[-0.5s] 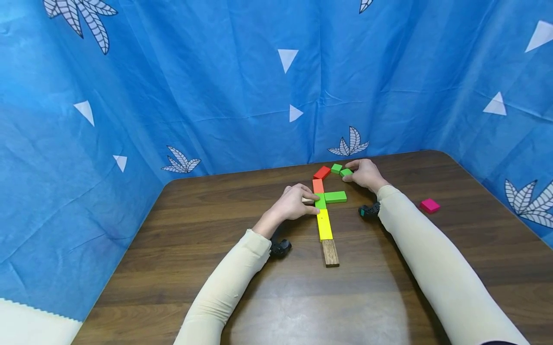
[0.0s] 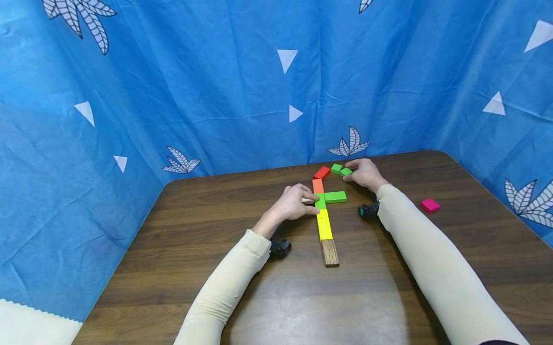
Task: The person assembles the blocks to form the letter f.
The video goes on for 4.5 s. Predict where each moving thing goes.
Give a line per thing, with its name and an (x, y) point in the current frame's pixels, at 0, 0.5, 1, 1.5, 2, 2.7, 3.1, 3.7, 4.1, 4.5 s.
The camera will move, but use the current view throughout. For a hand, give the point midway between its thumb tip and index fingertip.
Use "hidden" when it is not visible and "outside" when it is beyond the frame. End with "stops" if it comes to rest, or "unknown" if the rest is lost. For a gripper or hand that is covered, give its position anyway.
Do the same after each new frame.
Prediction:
magenta block: (430, 205) (430, 205) (430, 205) (430, 205) (430, 205) (430, 205) (430, 204) (427, 201) (422, 198) (411, 192)
right hand: (347, 172) (349, 170) (359, 174) (378, 182) (404, 191) (423, 201) (426, 205) (422, 201) (416, 198) (405, 193)

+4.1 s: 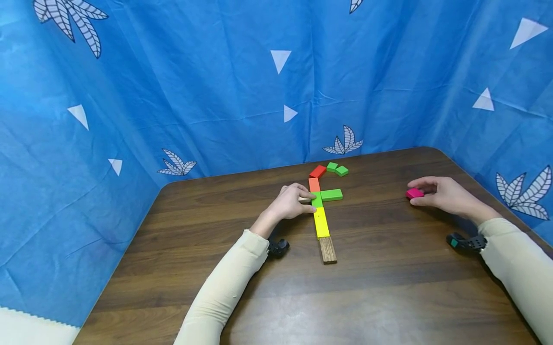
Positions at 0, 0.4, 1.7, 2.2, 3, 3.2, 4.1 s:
magenta block: (416, 194) (405, 188) (361, 174) (351, 174) (347, 176) stops
right hand: (410, 194) (399, 189) (359, 175) (351, 176) stops

